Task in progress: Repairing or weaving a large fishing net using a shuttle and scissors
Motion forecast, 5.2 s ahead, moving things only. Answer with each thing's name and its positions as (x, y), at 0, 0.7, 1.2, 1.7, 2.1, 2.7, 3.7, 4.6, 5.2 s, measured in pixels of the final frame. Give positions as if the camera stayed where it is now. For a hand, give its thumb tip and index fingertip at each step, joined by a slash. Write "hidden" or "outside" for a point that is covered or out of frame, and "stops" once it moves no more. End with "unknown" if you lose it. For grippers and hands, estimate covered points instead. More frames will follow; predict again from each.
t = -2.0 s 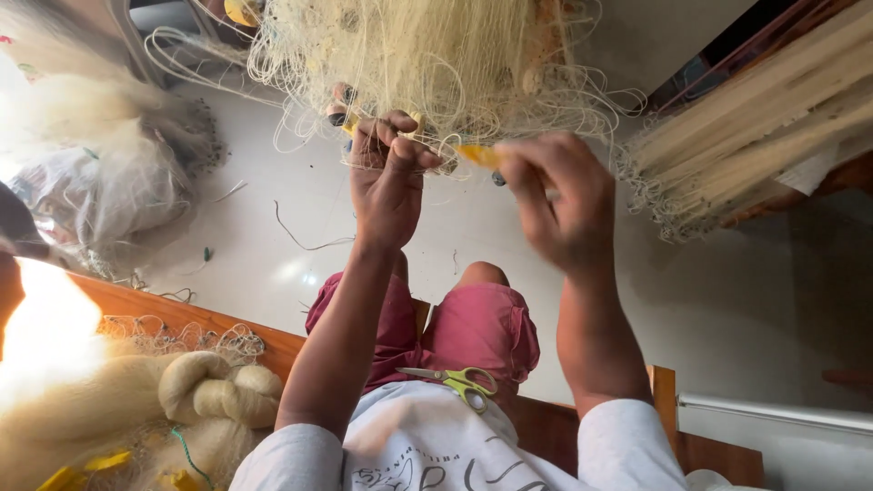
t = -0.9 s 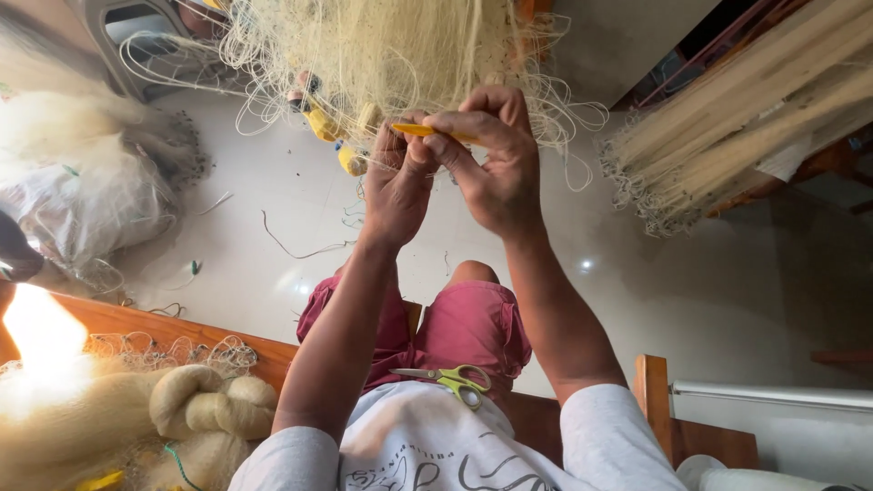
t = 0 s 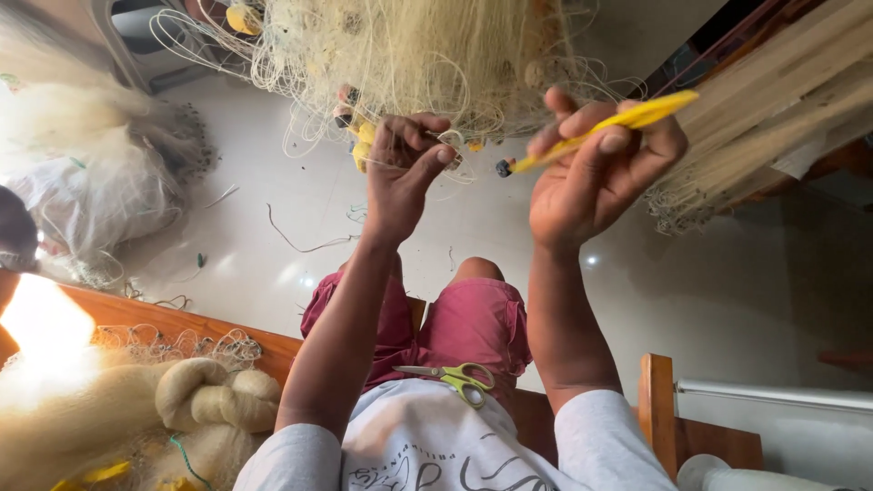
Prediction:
yellow netting shuttle: (603, 131) (562, 163) (490, 212) (451, 136) (419, 139) (671, 254) (682, 229) (591, 72) (588, 60)
left hand: (444, 153)/(416, 147) (433, 147)/(397, 145) (418, 128)/(385, 143) (399, 135)/(401, 128) (399, 139)/(420, 139) (437, 158)/(416, 156) (439, 158)/(418, 163) (454, 130)/(449, 125) (444, 128)/(434, 134)
right hand: (612, 134)/(635, 105) (524, 166)/(503, 162) (446, 212)/(437, 214) (455, 125)/(457, 126) (430, 149)/(427, 137) (704, 284)/(715, 238) (680, 242)/(684, 216) (535, 66)/(536, 72) (545, 60)/(553, 68)

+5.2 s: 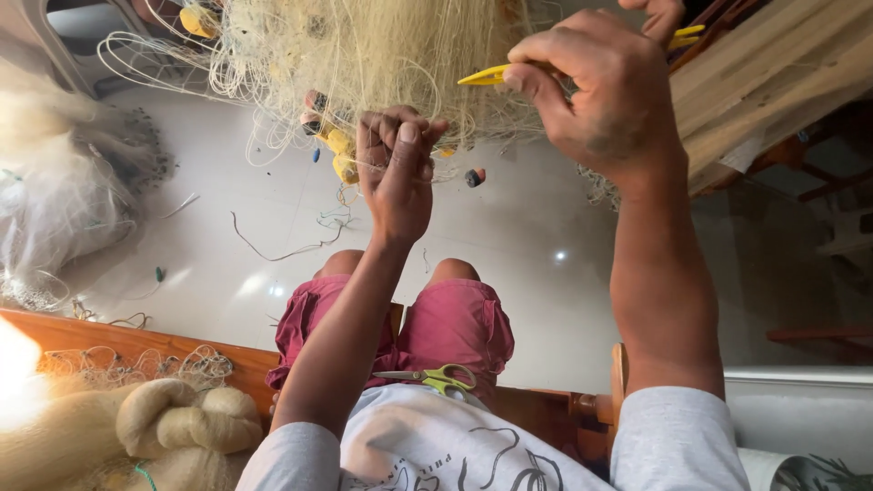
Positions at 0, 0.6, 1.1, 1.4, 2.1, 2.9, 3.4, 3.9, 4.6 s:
yellow netting shuttle: (546, 63) (534, 68) (452, 111) (538, 80) (474, 285) (456, 148) (468, 222) (542, 279) (494, 310)
cream fishing net with floats: (375, 65) (357, 67) (354, 66) (357, 66) (400, 69) (366, 72) (358, 66) (371, 70) (393, 82)
left hand: (408, 133)/(398, 139) (422, 146)/(421, 123) (437, 133)/(425, 128) (434, 119)/(450, 110) (456, 141)/(417, 121) (387, 122)/(400, 131) (401, 125)/(404, 127) (405, 115)/(415, 123) (406, 120)/(408, 133)
right hand: (504, 63)/(512, 71) (488, 76)/(494, 83) (439, 140)/(440, 98) (520, 87)/(507, 59) (476, 303)/(454, 265) (458, 146)/(450, 140) (462, 217)/(454, 220) (540, 309)/(551, 272) (490, 323)/(488, 301)

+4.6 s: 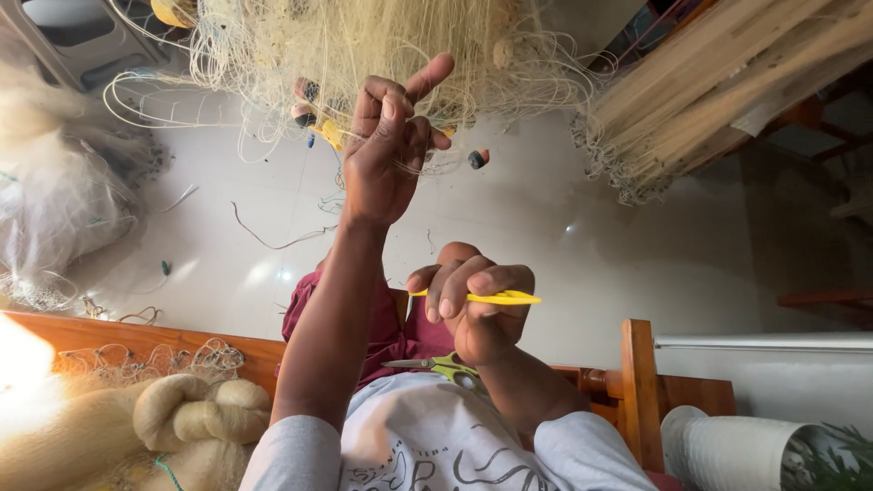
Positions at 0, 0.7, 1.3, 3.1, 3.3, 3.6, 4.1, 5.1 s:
yellow netting shuttle: (484, 297) (505, 272) (516, 297) outside (530, 29) (664, 84) (507, 193) (505, 142)
cream fishing net with floats: (375, 63) (374, 71) (354, 52) (319, 36) (332, 39) (337, 47) (358, 47) (368, 40)
left hand: (391, 102)/(394, 117) (411, 131)/(402, 131) (399, 120)/(386, 105) (361, 71)/(373, 84) (351, 73)/(361, 86) (353, 74)/(359, 88) (382, 73)/(358, 78) (373, 110)/(384, 70)
right hand: (480, 311)/(477, 289) (511, 282)/(495, 265) (502, 313)/(484, 288) (430, 22)/outside unknown

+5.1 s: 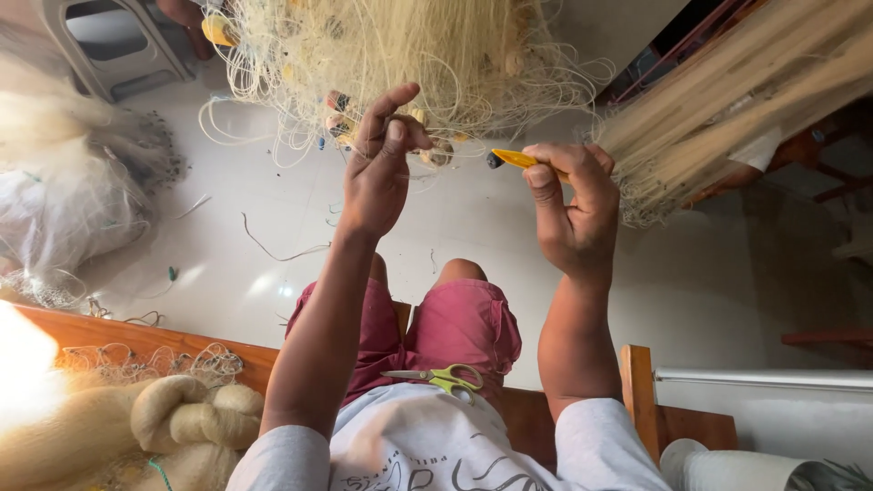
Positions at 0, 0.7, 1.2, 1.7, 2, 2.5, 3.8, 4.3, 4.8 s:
yellow netting shuttle: (521, 161) (534, 133) (467, 176) (701, 178) (556, 303) (546, 103) (650, 77) (494, 138) (504, 60)
cream fishing net with floats: (396, 61) (381, 75) (387, 78) (391, 81) (398, 83) (380, 88) (381, 90) (398, 86) (386, 82)
left hand: (397, 126)/(409, 89) (417, 147)/(431, 113) (440, 161)/(460, 162) (438, 164)/(443, 160) (470, 174)/(430, 177) (422, 140)/(424, 161) (468, 163)/(434, 167) (463, 147)/(432, 155) (458, 136)/(429, 149)
right hand: (526, 170)/(529, 154) (496, 136)/(500, 130) (470, 188)/(470, 156) (705, 193)/(721, 165) (569, 291)/(547, 277) (489, 115)/(484, 109) (641, 90)/(642, 49) (485, 157)/(507, 155) (472, 84)/(454, 86)

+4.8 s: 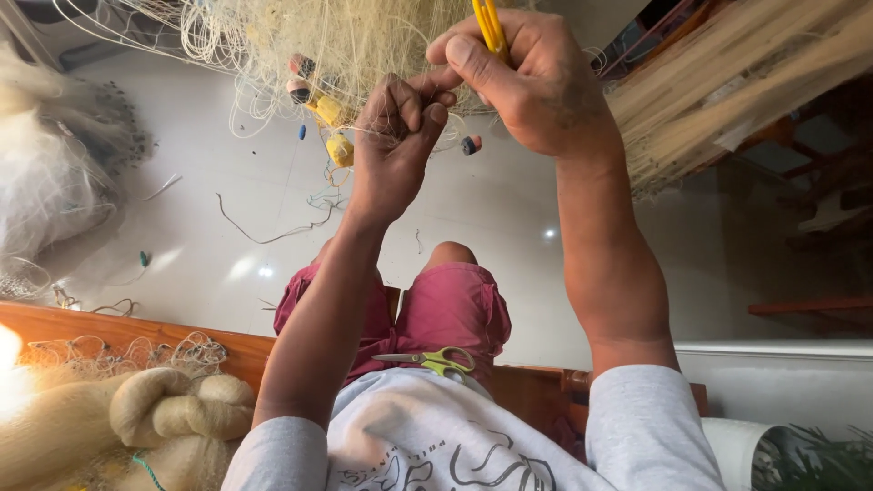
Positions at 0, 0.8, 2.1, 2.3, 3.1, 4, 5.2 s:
yellow netting shuttle: (490, 27) (486, 64) (449, 104) (428, 97) (630, 271) (496, 323) (505, 110)
cream fishing net with floats: (362, 52) (360, 52) (356, 42) (361, 37) (376, 52) (372, 49) (377, 36)
left hand: (441, 112)/(410, 126) (438, 120)/(404, 134) (382, 102)/(381, 115) (415, 106)/(418, 116) (442, 122)/(427, 144) (446, 153)/(409, 158) (411, 94)/(408, 121)
right hand: (455, 53)/(436, 56) (448, 75)/(431, 64) (449, 92)/(451, 79) (446, 106)/(434, 72) (654, 317)/(677, 292) (495, 325)/(471, 311) (482, 110)/(478, 94)

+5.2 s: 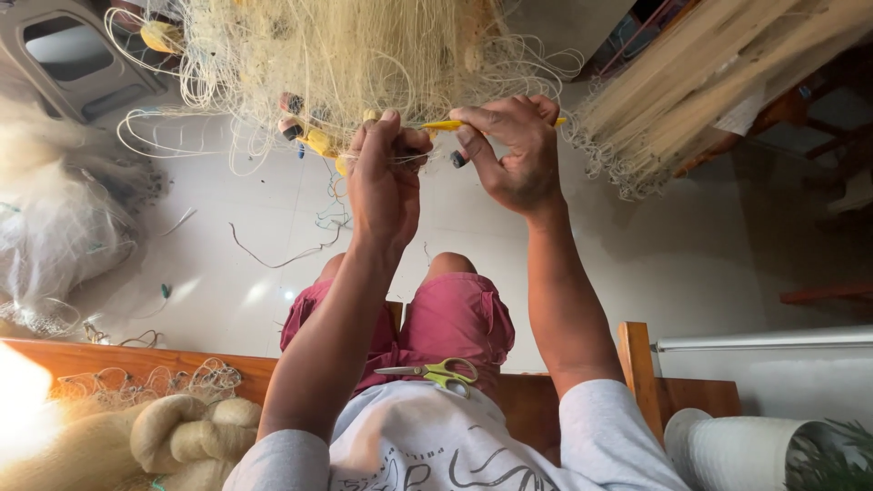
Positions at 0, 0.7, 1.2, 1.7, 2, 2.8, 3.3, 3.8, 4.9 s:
yellow netting shuttle: (477, 124) (440, 128) (613, 264) (494, 277) (534, 263) (519, 267) (502, 209) (378, 166) (324, 138)
cream fishing net with floats: (348, 65) (334, 71) (342, 77) (365, 85) (368, 83) (377, 78) (356, 72) (349, 69) (374, 68)
left hand: (387, 117)/(386, 142) (420, 137)/(423, 164) (426, 152)/(427, 173) (443, 142)/(411, 180) (437, 145)/(409, 173) (414, 161)/(378, 173) (431, 188)/(396, 177) (409, 178)/(408, 170) (352, 148)/(365, 146)
right hand: (455, 126)/(449, 112) (443, 142)/(437, 115) (624, 285)/(634, 248) (505, 287)/(496, 264) (545, 270)/(545, 250) (518, 268)/(495, 258) (501, 211)/(495, 192) (404, 196)/(415, 157) (462, 394)/(443, 366)

